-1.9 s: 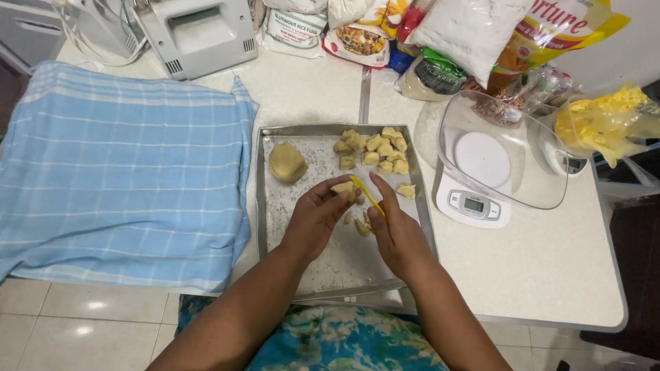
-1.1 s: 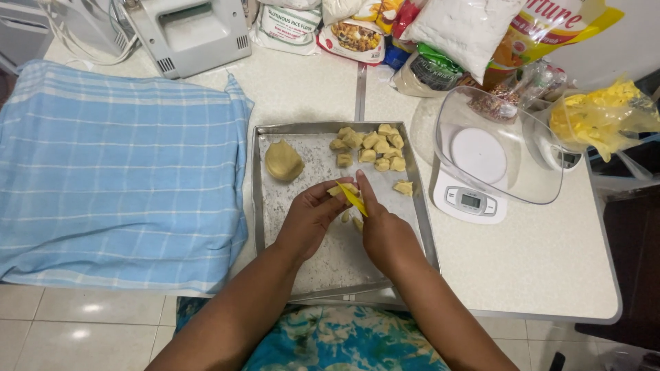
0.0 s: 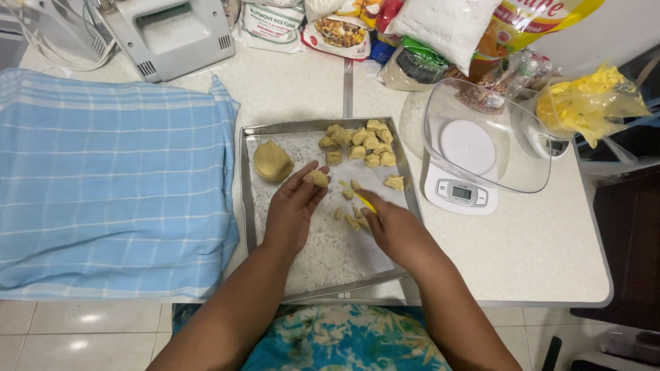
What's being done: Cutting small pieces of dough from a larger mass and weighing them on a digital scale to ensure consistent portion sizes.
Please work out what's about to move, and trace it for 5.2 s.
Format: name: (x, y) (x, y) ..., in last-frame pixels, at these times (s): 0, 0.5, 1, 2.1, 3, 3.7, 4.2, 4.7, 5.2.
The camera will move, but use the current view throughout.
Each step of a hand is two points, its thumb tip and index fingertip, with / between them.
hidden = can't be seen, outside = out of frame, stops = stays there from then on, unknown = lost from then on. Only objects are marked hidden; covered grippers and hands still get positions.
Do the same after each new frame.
yellow plastic spatula: (364, 201) (395, 162) (470, 120) (491, 112) (486, 113) (472, 112) (308, 125) (352, 143) (376, 197)
small dough piece: (319, 178) (400, 163) (465, 151) (464, 152) (464, 152) (469, 136) (314, 140) (308, 142) (308, 142)
left hand: (311, 178)/(314, 163) (334, 189)/(342, 175) (320, 183)/(331, 174) (318, 182)/(328, 176) (317, 181)/(327, 175) (313, 179)/(321, 172) (305, 177)/(309, 171) (327, 196)/(328, 181) (346, 228)/(347, 196)
right hand: (365, 215)/(356, 196) (387, 179)/(398, 153) (469, 153)/(474, 142) (493, 130)/(497, 129) (489, 134)/(494, 128) (472, 140)/(476, 136) (317, 142)/(316, 128) (365, 163)/(360, 156) (386, 224)/(377, 209)

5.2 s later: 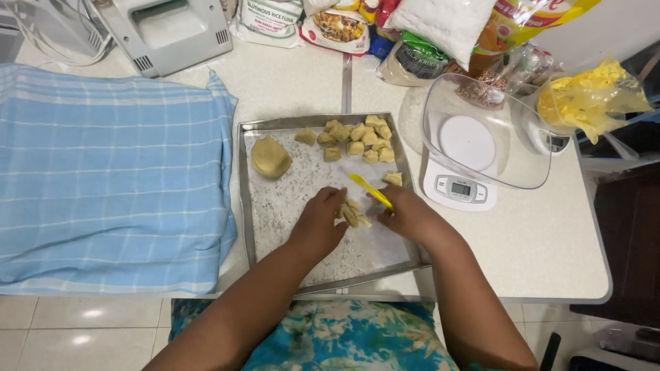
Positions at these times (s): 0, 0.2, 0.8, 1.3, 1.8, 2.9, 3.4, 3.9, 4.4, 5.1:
yellow plastic spatula: (373, 192) (361, 197) (347, 192) (368, 190) (369, 196) (362, 194) (379, 182) (368, 189) (482, 98) (486, 101)
clump of dough scraps: (353, 213) (352, 214) (350, 212) (352, 204) (346, 204) (342, 196) (349, 196) (350, 206) (475, 127) (462, 135)
left hand: (343, 223)/(344, 190) (345, 220)/(347, 195) (345, 213)/(348, 209) (353, 199)/(351, 193) (347, 205)/(344, 188) (346, 191)/(338, 192) (345, 195)/(344, 192) (349, 198)/(348, 196) (312, 173)/(317, 168) (314, 173)/(320, 169)
right hand: (383, 218)/(374, 203) (365, 236)/(360, 196) (357, 216)/(353, 203) (361, 214)/(358, 200) (351, 210)/(352, 199) (339, 206)/(348, 190) (346, 204)/(350, 197) (351, 204)/(351, 198) (483, 124)/(482, 117) (489, 124)/(490, 116)

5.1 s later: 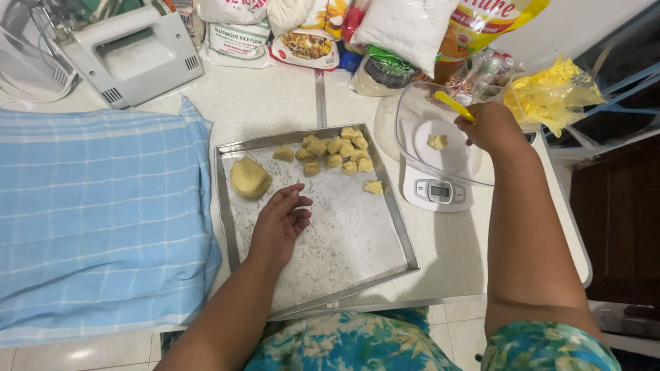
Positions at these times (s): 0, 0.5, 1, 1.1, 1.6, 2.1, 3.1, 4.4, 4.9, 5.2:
yellow plastic spatula: (456, 106) (453, 108) (451, 109) (451, 109) (441, 117) (437, 118) (357, 177) (310, 206) stops
clump of dough scraps: (437, 141) (437, 141) (437, 141) (437, 141) (437, 141) (437, 142) (365, 171) stops
large dough lump: (251, 178) (251, 178) (251, 178) (251, 178) (251, 178) (251, 178) (254, 181) (291, 212) (297, 208) (299, 207)
left hand: (295, 191)/(301, 187) (296, 192)/(302, 188) (296, 192)/(303, 188) (296, 192)/(303, 188) (296, 192)/(303, 188) (296, 192)/(303, 188) (240, 200)/(267, 161) (303, 226)/(284, 199) (303, 220)/(286, 205) (303, 219)/(288, 205)
right hand: (460, 128)/(461, 120) (458, 125)/(459, 118) (455, 126)/(456, 120) (455, 125)/(456, 120) (446, 141)/(442, 126) (446, 140)/(444, 131) (368, 194)/(363, 173) (329, 235)/(329, 235) (323, 236)/(325, 239) (324, 232)/(324, 236)

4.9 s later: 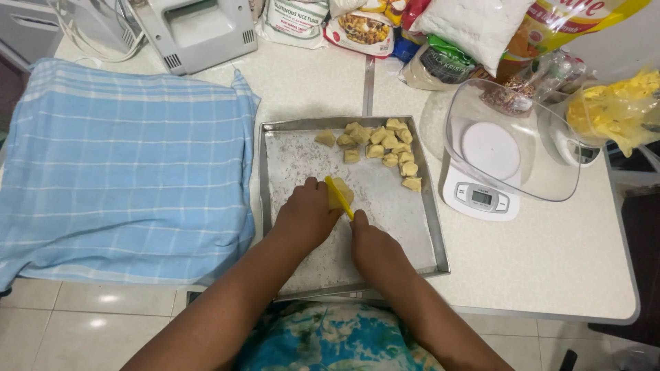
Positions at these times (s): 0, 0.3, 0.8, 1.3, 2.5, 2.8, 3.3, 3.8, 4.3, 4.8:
yellow plastic spatula: (340, 198) (342, 195) (337, 188) (342, 196) (343, 204) (332, 187) (349, 209) (369, 203) (372, 204) (375, 199)
large dough lump: (332, 196) (334, 195) (333, 193) (333, 194) (332, 198) (330, 197) (314, 188) (324, 197) (321, 207) hidden
left hand: (337, 209)/(320, 191) (336, 208)/(322, 192) (333, 206)/(323, 196) (335, 204)/(323, 195) (332, 206)/(320, 197) (332, 208)/(321, 197) (325, 194)/(304, 181) (333, 202)/(329, 176) (324, 216)/(324, 193) (355, 169)/(326, 146)
right hand: (356, 228)/(356, 231) (356, 224)/(355, 228) (354, 217)/(350, 218) (357, 226)/(355, 228) (361, 236)/(358, 232) (347, 215)/(344, 209) (369, 244)/(365, 235) (380, 233)/(380, 238) (382, 232)/(382, 240) (385, 228)/(382, 236)

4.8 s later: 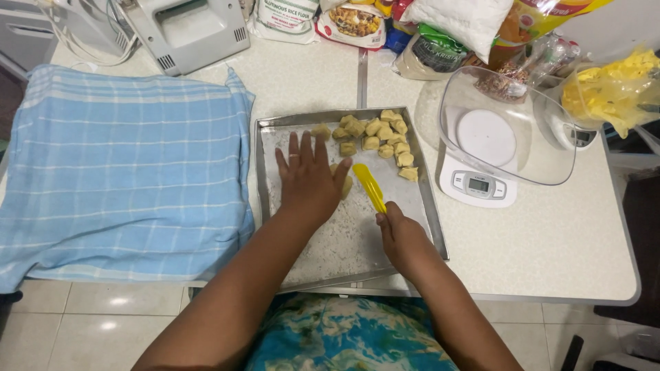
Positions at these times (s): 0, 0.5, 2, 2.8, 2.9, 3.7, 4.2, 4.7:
yellow plastic spatula: (371, 189) (384, 182) (379, 186) (377, 185) (375, 185) (386, 182) (390, 185) (385, 189)
large dough lump: hidden hidden (317, 192) hidden hidden (320, 199) (311, 194) (295, 167)
left hand: (350, 159)/(320, 138) (362, 183)/(323, 143) (314, 199)/(313, 182) (349, 210)/(309, 168) (352, 212)/(311, 170) (336, 223)/(312, 164) (312, 209)/(309, 184) (291, 181)/(290, 153)
right hand: (382, 216)/(380, 225) (391, 206)/(387, 219) (385, 212)/(384, 222) (385, 208)/(382, 216) (383, 208)/(382, 216) (393, 208)/(391, 215) (395, 210)/(392, 219) (392, 212)/(391, 222)

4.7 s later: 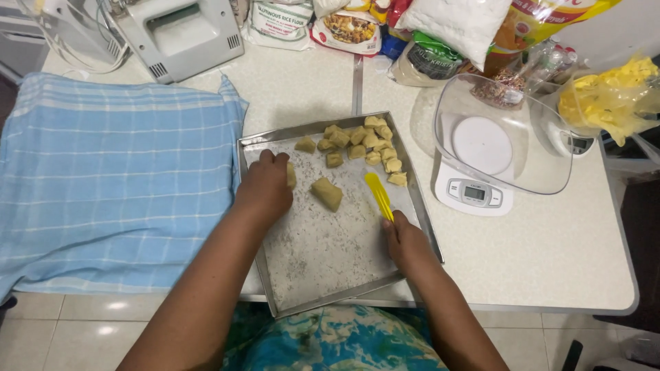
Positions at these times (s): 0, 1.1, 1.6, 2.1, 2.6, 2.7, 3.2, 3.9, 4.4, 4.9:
large dough lump: (289, 175) (275, 181) stops
thick dough chunk: (327, 194) hidden hidden (337, 217) (346, 203) (343, 207) hidden hidden (347, 211) (329, 193)
left hand: (284, 188)/(284, 160) (373, 214)/(357, 175) (380, 225)/(367, 176) (321, 219)/(345, 204) (327, 205)/(339, 194) (316, 214)/(342, 184) (354, 219)/(358, 185) (373, 224)/(360, 179) (342, 220)/(343, 203) (327, 203)/(321, 175)

